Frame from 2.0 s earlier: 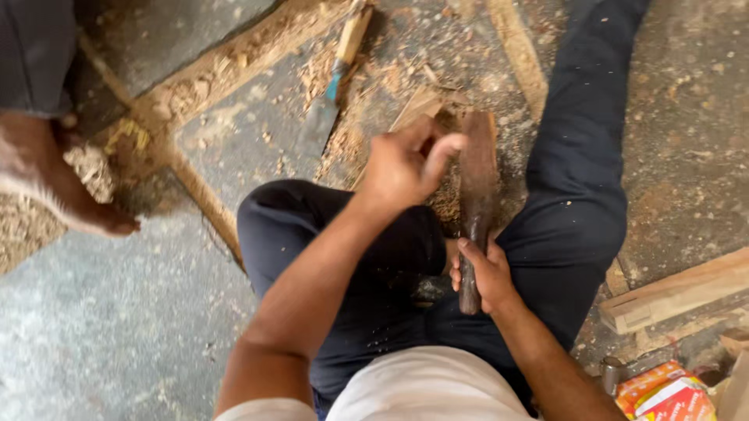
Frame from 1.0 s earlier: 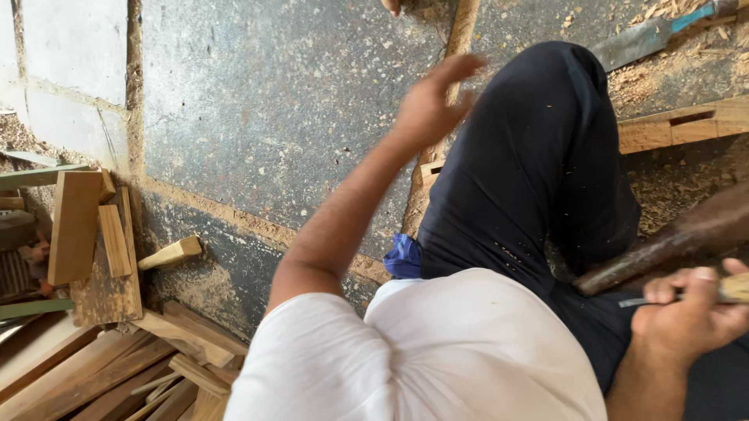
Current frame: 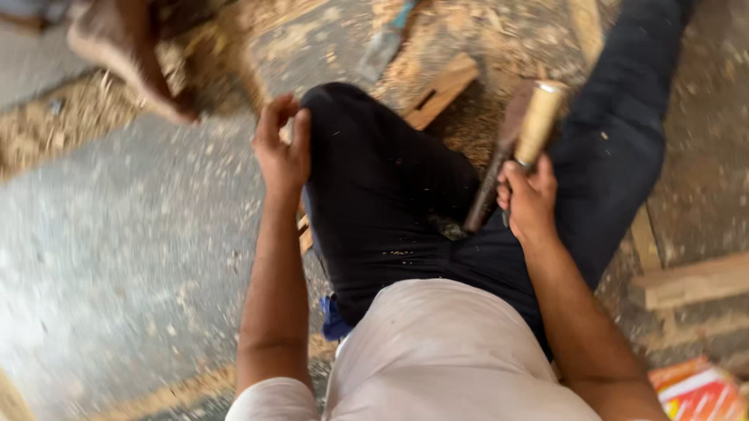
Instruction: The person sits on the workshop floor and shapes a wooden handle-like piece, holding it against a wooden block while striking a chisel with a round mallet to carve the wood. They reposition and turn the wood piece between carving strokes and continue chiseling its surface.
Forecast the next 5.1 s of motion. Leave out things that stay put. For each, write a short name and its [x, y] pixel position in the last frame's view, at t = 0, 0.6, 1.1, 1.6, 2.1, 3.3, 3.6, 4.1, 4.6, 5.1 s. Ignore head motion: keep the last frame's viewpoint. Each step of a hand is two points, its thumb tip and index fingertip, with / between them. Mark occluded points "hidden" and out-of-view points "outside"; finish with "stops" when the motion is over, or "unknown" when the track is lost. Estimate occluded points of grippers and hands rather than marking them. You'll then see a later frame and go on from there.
dark wooden mallet: [500, 154] [500, 154] [500, 154] [500, 154] [500, 154] [514, 164] [510, 167] [532, 130] stops
wide chisel with blue neck: [398, 21] [398, 21] [398, 21] [401, 11] [371, 37] [403, 82] [384, 77] [414, 88] [659, 206] [610, 222]
narrow chisel with pale wooden handle: [529, 143] [553, 133] [521, 41] [516, 70] [540, 51] stops
left hand: [304, 115]/[291, 103] [452, 176]/[423, 169] [424, 121]/[415, 120] [396, 35]/outside [410, 35]/[401, 15] [444, 76]/[433, 78] [422, 67]/[412, 70] [457, 90]/[449, 87] [412, 39]/[412, 40] [389, 67]/[388, 60]
right hand: [512, 162]/[523, 153] [529, 150]/[538, 129] [514, 64]/[535, 40] [509, 94]/[526, 83] [524, 130]/[560, 95] [489, 180]/[541, 152] [485, 180]/[540, 158] [456, 163]/[519, 109] [634, 219]/[638, 220] [611, 263]/[626, 254]

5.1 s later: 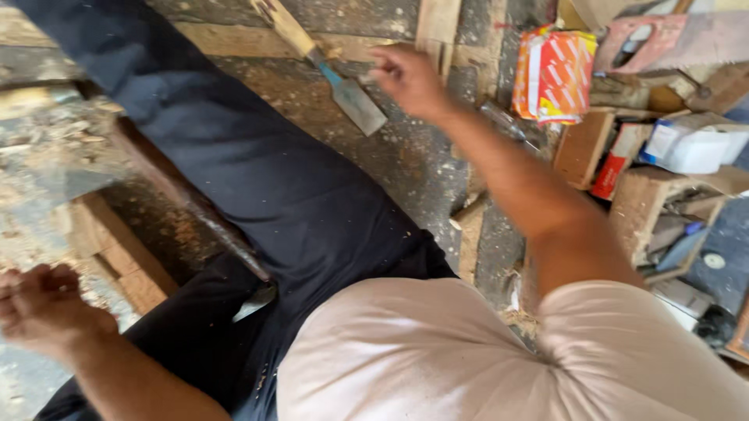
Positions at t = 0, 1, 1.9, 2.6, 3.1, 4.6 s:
dark wooden mallet: [187, 196] [187, 196] [181, 171] [216, 136] [143, 160] outside
chisel with metal-ringed handle: [508, 124] hidden [94, 229] [124, 161] [141, 206] hidden
left hand: [36, 274]/[20, 279] [64, 253]/[51, 250] outside outside/[4, 266] [39, 276]/[45, 284] [98, 240]/[76, 235]
right hand: [374, 76]/[371, 54] [504, 113]/[510, 94] [185, 203]/[151, 152] [239, 191]/[226, 126] [193, 217]/[178, 182] outside

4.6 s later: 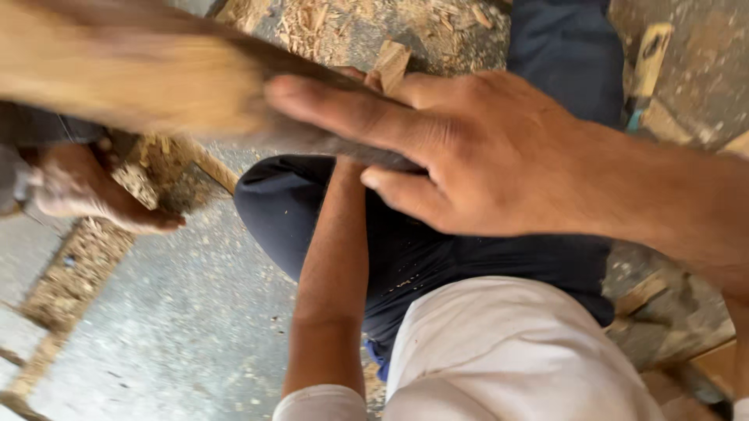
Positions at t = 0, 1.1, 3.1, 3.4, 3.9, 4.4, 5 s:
dark wooden mallet: [176, 82] [106, 70] [567, 122] [455, 124] [118, 161] [94, 125] [126, 128]
chisel with metal-ringed handle: hidden hidden [334, 124] [308, 118] [325, 105] [331, 93] [337, 96]
left hand: [379, 93]/[368, 78] [375, 111]/[365, 89] [352, 113]/[330, 118] [344, 105]/[321, 107] [367, 106]/[353, 101] [371, 101]/[365, 90] [364, 106]/[362, 91]
right hand: [394, 188]/[336, 105] [409, 205]/[419, 123] [565, 195]/[613, 151] [517, 199]/[549, 130] [362, 175]/[318, 98] [399, 189]/[396, 97] [427, 208]/[455, 128]

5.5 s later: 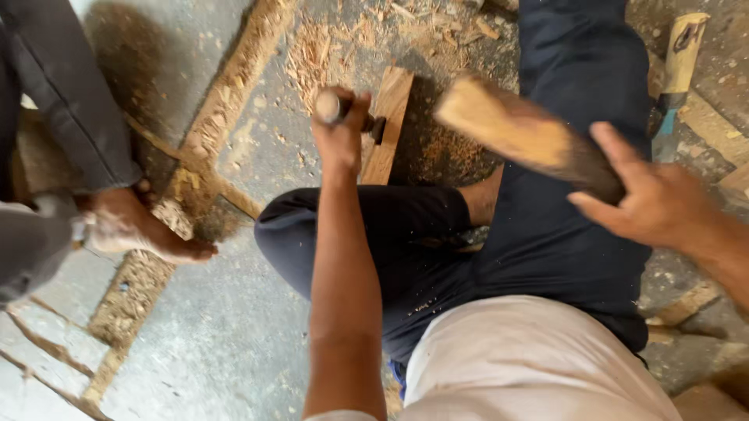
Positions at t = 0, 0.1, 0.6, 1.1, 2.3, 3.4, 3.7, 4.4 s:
dark wooden mallet: [527, 134] [578, 130] [655, 114] [676, 97] [223, 120] [260, 182] [344, 123] [359, 109]
chisel with metal-ringed handle: [346, 115] [346, 114] [334, 132] [361, 118] hidden [353, 109] [352, 116] [350, 130]
left hand: [366, 103]/[356, 103] [375, 104]/[368, 101] [354, 101]/[348, 115] [383, 100]/[373, 105] [374, 109]/[369, 91] [382, 115]/[377, 98] [379, 110]/[370, 96] [376, 121]/[364, 104]
right hand: [582, 207]/[601, 132] [612, 198]/[636, 130] [680, 195]/[708, 134] [694, 179]/[743, 129] [400, 205]/[352, 122] [414, 232]/[367, 190] [415, 177]/[371, 113] [431, 168]/[397, 102]

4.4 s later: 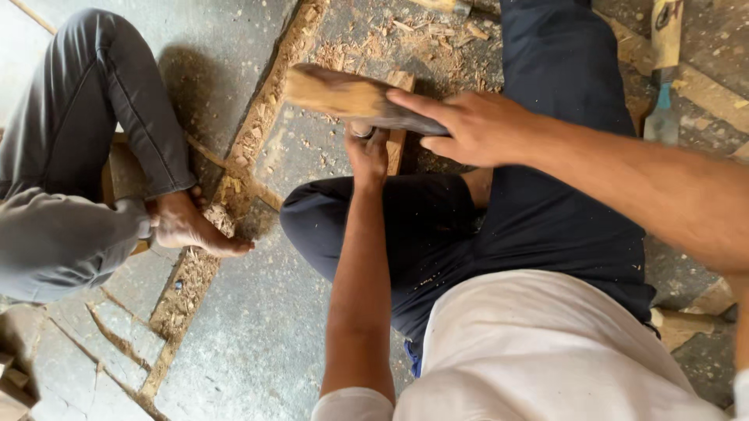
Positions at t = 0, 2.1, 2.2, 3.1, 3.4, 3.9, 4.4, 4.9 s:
dark wooden mallet: [357, 99] hidden hidden [517, 108] [441, 117] [401, 130] [429, 124] [386, 135]
chisel with metal-ringed handle: [362, 131] [432, 136] [431, 136] [432, 119] [412, 123] [379, 130] [343, 137] [349, 128]
left hand: [384, 121]/[373, 108] [468, 135]/[455, 112] [469, 138]/[454, 117] [462, 123]/[439, 93] [456, 116]/[439, 95] [387, 131]/[365, 111] [368, 124]/[355, 122] [368, 135]/[359, 127]

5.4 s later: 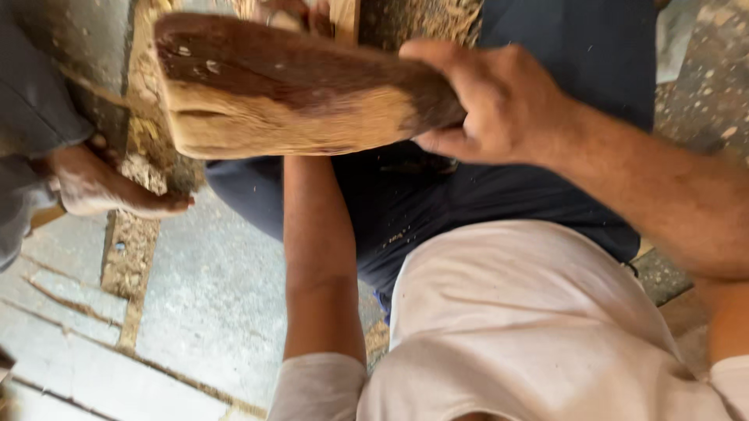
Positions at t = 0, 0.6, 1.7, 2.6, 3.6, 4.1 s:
dark wooden mallet: [310, 94] [380, 24] [215, 68] [472, 1] outside [659, 58]
chisel with metal-ringed handle: [287, 20] [270, 45] hidden [293, 50] [411, 16] outside
left hand: [322, 27]/[312, 18] [299, 31]/[281, 16] [311, 37]/[304, 19] [327, 18]/[303, 28] [472, 12]/outside outside
right hand: [404, 122]/[403, 35] [443, 112]/[463, 28] [378, 119]/[378, 12] [533, 88]/[559, 7] [686, 90]/[737, 71] [559, 104]/[591, 67]

